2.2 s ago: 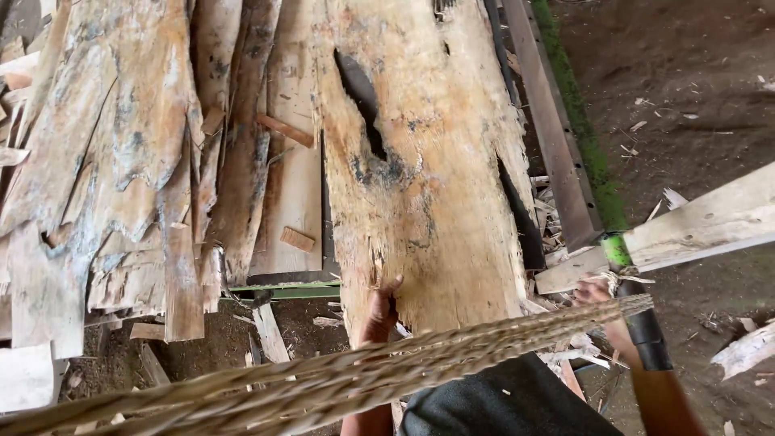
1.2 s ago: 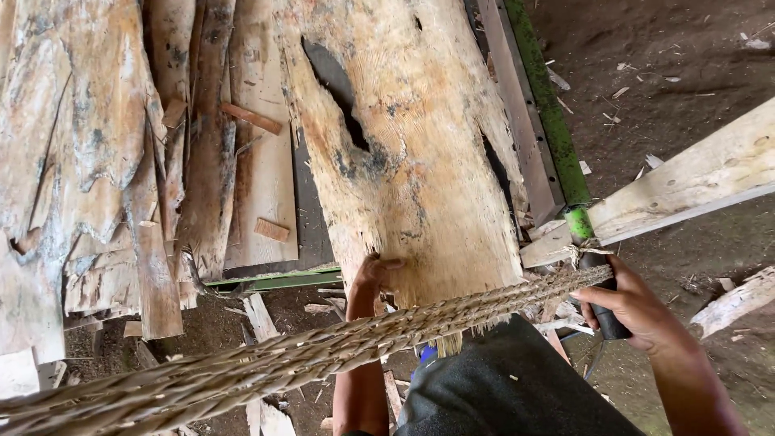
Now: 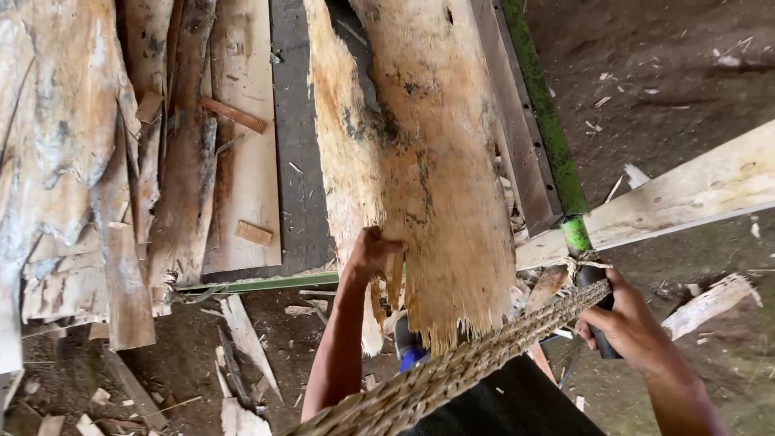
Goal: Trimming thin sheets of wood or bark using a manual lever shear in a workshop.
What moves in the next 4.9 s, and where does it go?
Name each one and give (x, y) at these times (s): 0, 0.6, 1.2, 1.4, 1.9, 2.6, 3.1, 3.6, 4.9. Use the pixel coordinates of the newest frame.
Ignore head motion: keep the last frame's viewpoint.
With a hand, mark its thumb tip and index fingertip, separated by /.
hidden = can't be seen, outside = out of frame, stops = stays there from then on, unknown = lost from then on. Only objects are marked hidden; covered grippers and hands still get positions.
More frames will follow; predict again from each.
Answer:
wide veneer sheet with a dark hole: (418, 151) (426, 143) (424, 139) (429, 132) (424, 143) (416, 141) (419, 140) (406, 126) (425, 151)
green shear blade lever with black handle: (535, 127) (532, 124) (526, 134) (536, 126) (515, 161) (538, 114) (538, 114) (538, 114) (530, 121)
braided rope: (460, 363) (516, 359) (518, 366) (573, 353) (466, 377) (326, 394) (326, 394) (326, 394) (345, 373)
left hand: (400, 241)/(402, 245) (415, 229)/(412, 227) (419, 216)/(418, 211) (419, 206)/(419, 200) (415, 215)/(412, 211) (403, 248)/(399, 237) (373, 278)/(364, 265) (364, 253)/(372, 239) (404, 280)/(385, 270)
right hand: (578, 307)/(580, 277) (585, 302)/(583, 279) (559, 308)/(566, 290) (581, 304)/(587, 281) (549, 325)/(557, 293) (563, 297)/(560, 277) (493, 257)/(516, 242) (448, 223)/(468, 185) (623, 286)/(587, 276)

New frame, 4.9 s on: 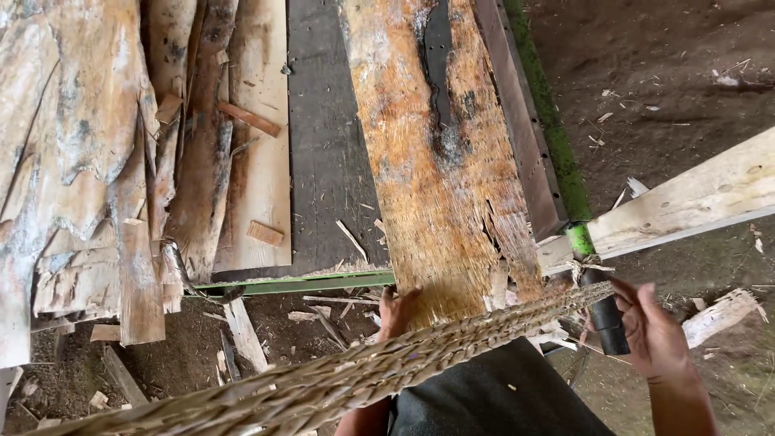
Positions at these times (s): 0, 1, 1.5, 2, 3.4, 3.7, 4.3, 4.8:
wide veneer sheet with a dark hole: (442, 157) (419, 134) (424, 135) (420, 136) (404, 155) (383, 141) (327, 151) (341, 147)
green shear blade lever with black handle: (541, 133) (543, 125) (523, 145) (529, 142) (532, 176) (535, 180) (534, 176) (534, 171)
braided rope: (363, 369) (429, 364) (407, 367) (512, 368) (496, 375) (501, 374) (534, 367) (542, 362)
left hand: (419, 281)/(398, 272) (374, 215)/(359, 189) (385, 206)/(374, 178) (380, 211)/(366, 186) (367, 175)/(360, 168) (357, 154)/(351, 149) (362, 224)/(368, 236) (327, 151)/(317, 146)
right hand: (637, 285)/(601, 278) (584, 302)/(586, 280) (549, 301)/(553, 289) (560, 294)/(572, 280) (555, 302)/(564, 290) (554, 302)/(566, 287) (553, 303)/(567, 294) (561, 308)/(575, 302)

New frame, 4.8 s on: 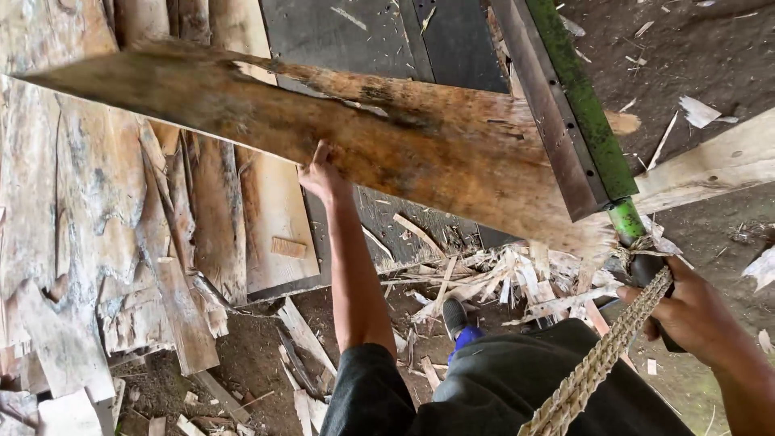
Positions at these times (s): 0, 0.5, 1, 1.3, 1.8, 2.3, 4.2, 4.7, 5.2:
wide veneer sheet with a dark hole: (339, 133) (279, 143) (293, 183) (297, 184) (304, 174) (305, 186) (287, 185) (287, 185) (260, 183)
green shear blade lever with black handle: (573, 115) (580, 116) (573, 114) (604, 112) (566, 116) (579, 123) (584, 134) (576, 105) (578, 82)
braided rope: (599, 354) (591, 361) (587, 360) (682, 372) (573, 363) (552, 367) (466, 356) (511, 348) (392, 352)
left hand: (324, 141)/(314, 137) (282, 181)/(266, 185) (306, 218)/(298, 231) (298, 221)/(298, 227) (316, 209)/(319, 212) (319, 205)/(321, 207) outside (479, 242)/(477, 235) (351, 188)/(348, 190)
right hand: (618, 290)/(636, 277) (621, 289)/(636, 274) (623, 285)/(638, 264) (655, 289)/(671, 271) (620, 279)/(623, 260) (635, 282)/(633, 260) (677, 351)/(705, 307) (621, 285)/(619, 254) (645, 269)/(646, 237)

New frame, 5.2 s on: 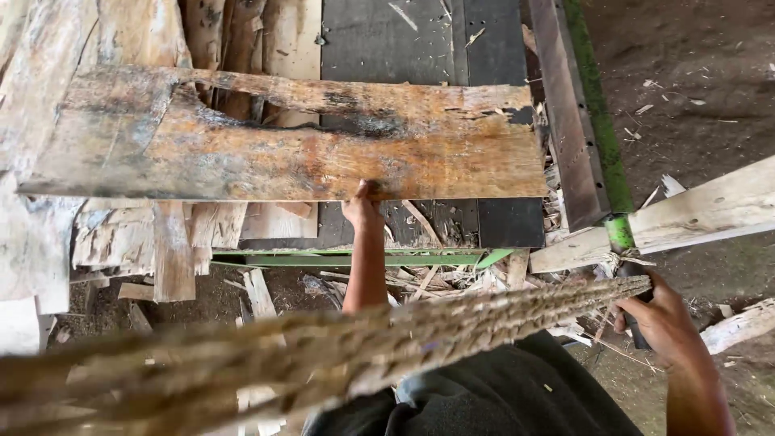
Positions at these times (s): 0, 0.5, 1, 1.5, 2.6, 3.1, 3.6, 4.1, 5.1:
wide veneer sheet with a dark hole: (291, 143) (280, 172) (289, 176) (281, 200) outside hidden hidden hidden hidden
green shear blade lever with black handle: (585, 127) (592, 140) (556, 123) stops
braided rope: (363, 345) (347, 333) (371, 340) hidden hidden hidden hidden hidden hidden
left hand: (364, 179)/(360, 181) (328, 225)/(332, 227) (327, 232)/(333, 235) (310, 232)/(306, 227) outside outside (206, 346)/(211, 331) outside outside
right hand: (616, 297)/(621, 272) (636, 285)/(624, 266) (582, 273)/(565, 259) (512, 263)/(542, 241) (136, 256)/(139, 226) (194, 390)/(191, 375) (446, 372)/(447, 357) (453, 340)/(455, 334) (524, 376)/(521, 371)

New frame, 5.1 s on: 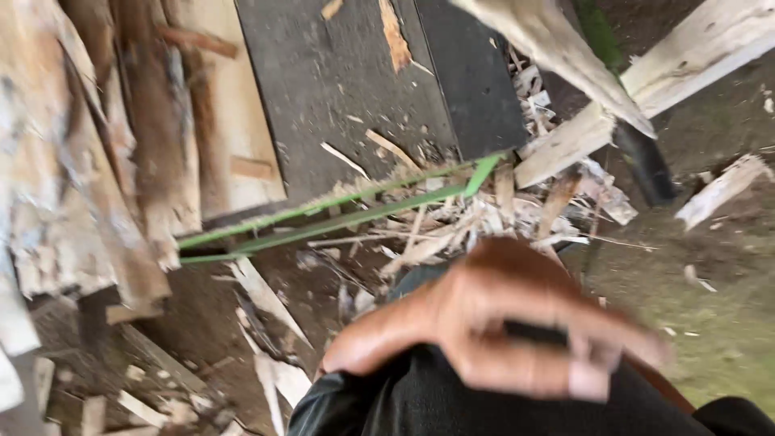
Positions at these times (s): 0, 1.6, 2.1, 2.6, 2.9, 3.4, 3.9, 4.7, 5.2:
green shear blade lever with black handle: (593, 42) hidden hidden (545, 8) outside outside stops
narrow forked veneer strip: hidden (477, 126) (472, 123) (514, 71) (569, 53) outside outside outside outside
braided rope: hidden hidden hidden (546, 209) (383, 216) (578, 178) stops
right hand: (544, 281)/(540, 278) (487, 228)/(493, 224) (481, 227)/(484, 232) (536, 150)/(532, 146) (598, 49)/(597, 46) outside outside outside outside

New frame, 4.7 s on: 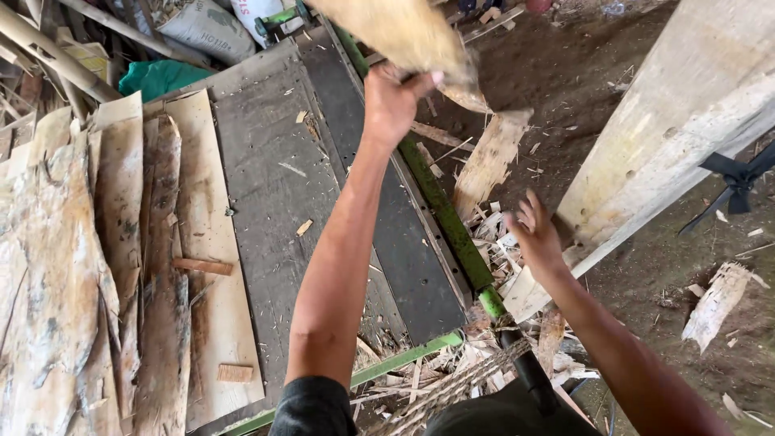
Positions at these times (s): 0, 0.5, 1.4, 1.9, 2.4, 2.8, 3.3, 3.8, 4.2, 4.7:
green shear blade lever with black handle: (436, 206) (436, 206) (436, 206) (436, 206) (434, 180) (426, 186) (431, 192) (428, 189) (435, 196) (438, 193)
narrow forked veneer strip: (412, 36) (429, 139) (276, 188) (297, 231) (239, 245) (354, 239) (395, 221) (413, 206) (412, 196) (413, 205)
braided rope: (454, 388) (454, 388) (454, 388) (454, 388) (454, 386) (440, 402) (454, 409) (456, 395) (463, 399) (514, 390)
left hand: (436, 75)/(435, 78) (436, 129)/(439, 117) (151, 277)/(162, 272) (295, 268)/(314, 267) (257, 253)/(250, 248) (353, 259)/(352, 256) (403, 294)/(400, 272) (416, 258)/(412, 254) (410, 239)/(404, 228) (409, 241)/(406, 235)
right hand: (505, 211)/(529, 191) (481, 162)/(485, 161) (474, 213)/(453, 192) (560, 250)/(548, 243) (539, 305)/(540, 276) (517, 328)/(511, 273) (522, 337)/(518, 276) (519, 338)/(511, 273) (515, 331)/(517, 282) (521, 327)/(525, 283)

